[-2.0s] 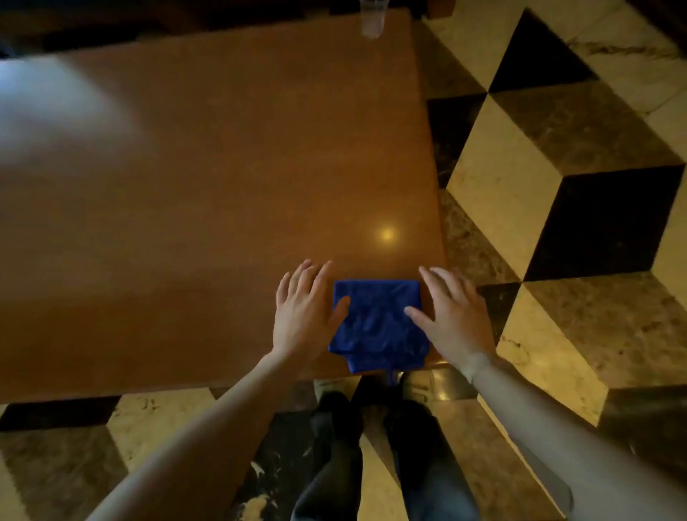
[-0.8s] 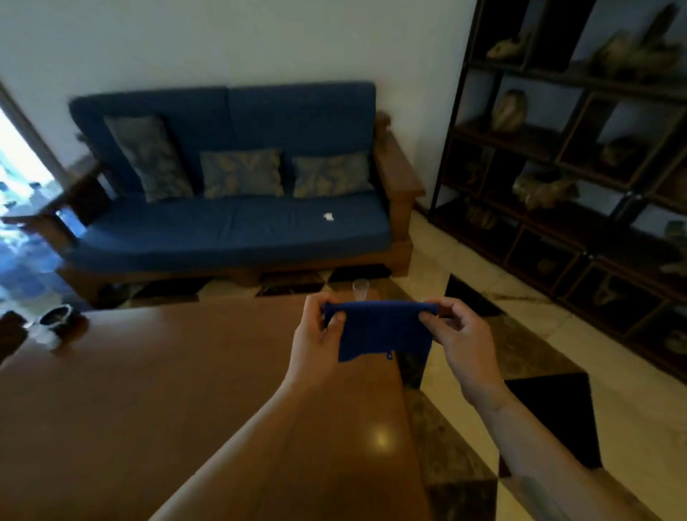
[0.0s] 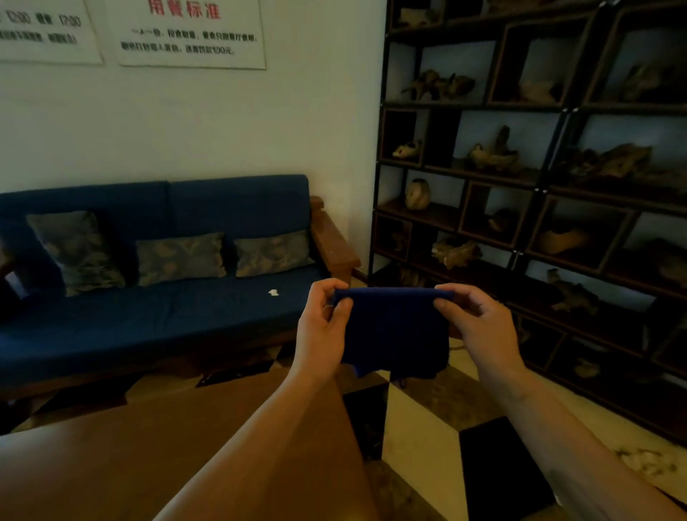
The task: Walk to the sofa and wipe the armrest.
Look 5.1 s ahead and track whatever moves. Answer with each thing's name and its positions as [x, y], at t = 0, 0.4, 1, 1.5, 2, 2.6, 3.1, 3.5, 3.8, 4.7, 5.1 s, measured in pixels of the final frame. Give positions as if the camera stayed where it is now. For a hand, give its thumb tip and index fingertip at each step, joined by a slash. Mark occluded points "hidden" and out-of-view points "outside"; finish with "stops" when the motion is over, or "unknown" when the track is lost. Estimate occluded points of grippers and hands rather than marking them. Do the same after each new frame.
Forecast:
blue cloth: [393, 331] [548, 315] [560, 275] [451, 233] [413, 207] [391, 183] [349, 178] [344, 176] [346, 179] [348, 250] [346, 254]
left hand: [346, 301]/[348, 286] [482, 283]/[491, 272] [498, 257]/[506, 245] [412, 223]/[415, 214] [385, 204]/[386, 196] [367, 182]/[368, 176] [331, 176]/[332, 172] [328, 176]/[328, 173] [330, 180]/[331, 177] [335, 252]/[335, 249] [334, 253]/[332, 252]
right hand: [440, 297]/[436, 288] [579, 284]/[576, 274] [573, 254]/[569, 245] [465, 218]/[462, 212] [426, 198]/[423, 194] [398, 178]/[397, 174] [359, 174]/[358, 172] [354, 174]/[353, 172] [356, 177]/[354, 175] [356, 249]/[355, 248] [353, 251]/[353, 252]

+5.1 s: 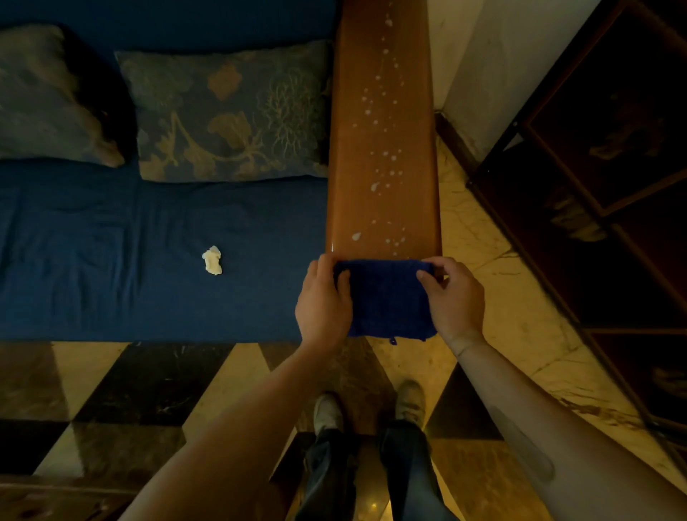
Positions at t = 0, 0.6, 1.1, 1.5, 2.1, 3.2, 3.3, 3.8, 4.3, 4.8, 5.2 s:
blue cloth: [386, 299] [389, 282] [374, 209] [409, 268] [364, 195] [404, 64] [393, 120] [370, 48] [377, 39] outside [417, 15]
left hand: [345, 273]/[339, 260] [423, 298]/[425, 251] [377, 210]/[370, 182] [436, 270]/[444, 237] [371, 201]/[362, 173] [418, 76]/[421, 52] [407, 123]/[420, 97] [381, 32]/[365, 12] [390, 30]/[386, 10] outside [433, 19]/[437, 22]
right hand: [421, 270]/[422, 262] [437, 237]/[437, 229] [445, 224]/[437, 222] [460, 209]/[442, 216] [392, 198]/[411, 176] [390, 192]/[408, 184] [390, 195]/[407, 187] [380, 111]/[398, 85] [381, 110]/[395, 96] [377, 114]/[390, 93] [417, 66]/[418, 59]

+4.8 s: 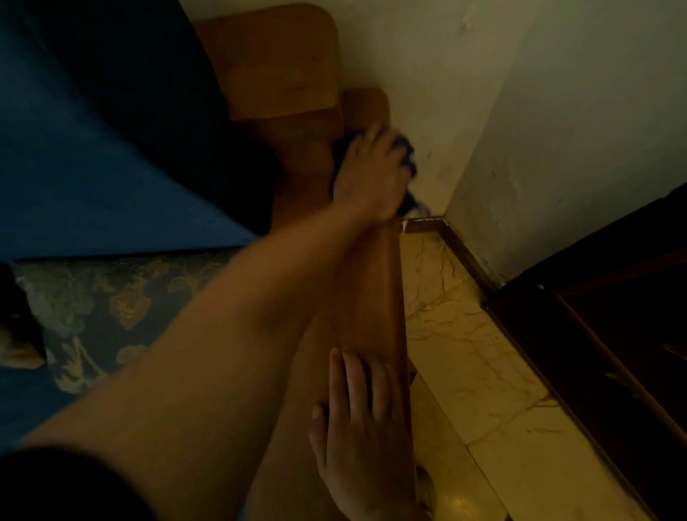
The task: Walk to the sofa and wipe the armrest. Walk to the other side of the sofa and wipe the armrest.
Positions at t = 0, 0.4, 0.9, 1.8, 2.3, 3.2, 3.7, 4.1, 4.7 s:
blue cloth: [375, 173] [376, 226] outside outside hidden hidden hidden hidden hidden
left hand: [400, 161]/[398, 147] [398, 241]/[408, 225] outside outside unknown
right hand: [318, 407]/[340, 356] [365, 384]/[371, 344] [324, 390]/[323, 340] outside unknown

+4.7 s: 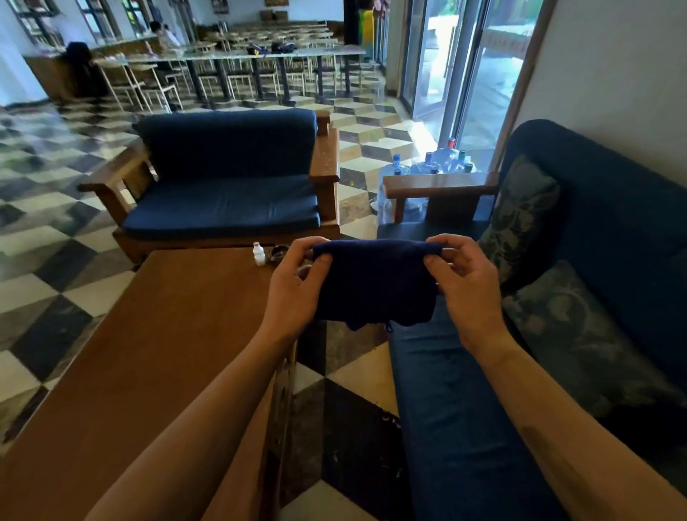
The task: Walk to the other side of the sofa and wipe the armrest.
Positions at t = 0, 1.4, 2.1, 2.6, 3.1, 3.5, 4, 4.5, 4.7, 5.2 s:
blue cloth: [377, 281] [324, 163] [347, 129] [342, 116] [357, 102] [379, 95] [396, 95] [403, 96] [408, 97] [411, 99]
left hand: [324, 258]/[330, 244] [301, 152]/[304, 146] [328, 117]/[330, 112] [326, 109]/[329, 108] [346, 95]/[348, 91] [368, 88]/[370, 87] [388, 88]/[391, 86] [403, 91]/[405, 86] [410, 92]/[411, 87] [414, 95]/[417, 91]
right hand: [428, 256]/[429, 242] [351, 149]/[348, 141] [367, 118]/[366, 114] [359, 108]/[357, 101] [375, 98]/[373, 91] [396, 90]/[395, 84] [412, 90]/[411, 87] [416, 94]/[416, 91] stops

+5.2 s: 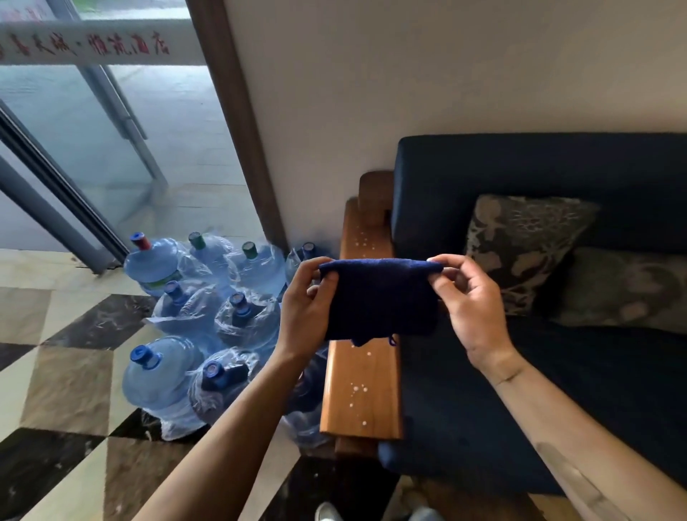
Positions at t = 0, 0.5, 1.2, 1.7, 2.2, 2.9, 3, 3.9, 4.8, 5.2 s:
blue cloth: [381, 299] [385, 303] [376, 423] [368, 411] [354, 379] [347, 345] [349, 320] [346, 302] [356, 261] [355, 285]
left hand: [330, 275]/[335, 264] [338, 282]/[342, 272] [342, 401]/[347, 395] [346, 396]/[338, 380] [370, 378]/[362, 355] [353, 339]/[346, 322] [363, 317]/[355, 301] [349, 306]/[343, 292] [359, 255]/[353, 243] [361, 287]/[369, 273]
right hand: [431, 272]/[428, 261] [433, 284]/[428, 272] [409, 403]/[405, 394] [391, 392]/[389, 386] [396, 359]/[394, 353] [398, 337]/[397, 332] [403, 334]/[402, 330] [373, 322]/[369, 314] [363, 332]/[359, 326] [362, 319]/[360, 313]

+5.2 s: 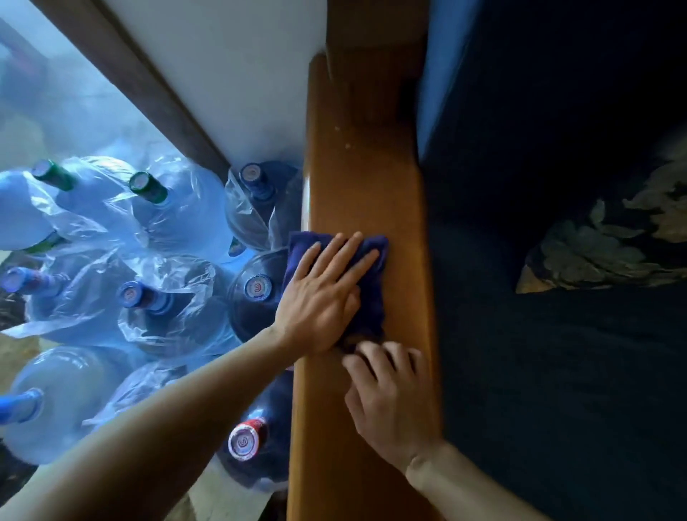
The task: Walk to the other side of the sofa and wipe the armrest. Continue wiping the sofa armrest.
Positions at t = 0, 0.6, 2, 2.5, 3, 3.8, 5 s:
blue cloth: [337, 286] [319, 178] [390, 347] outside outside hidden hidden
left hand: [351, 291]/[367, 253] [322, 169]/[312, 139] [436, 385]/[450, 354] outside outside unknown
right hand: [356, 383]/[351, 364] [351, 255]/[356, 245] [450, 281]/[446, 266] outside outside unknown

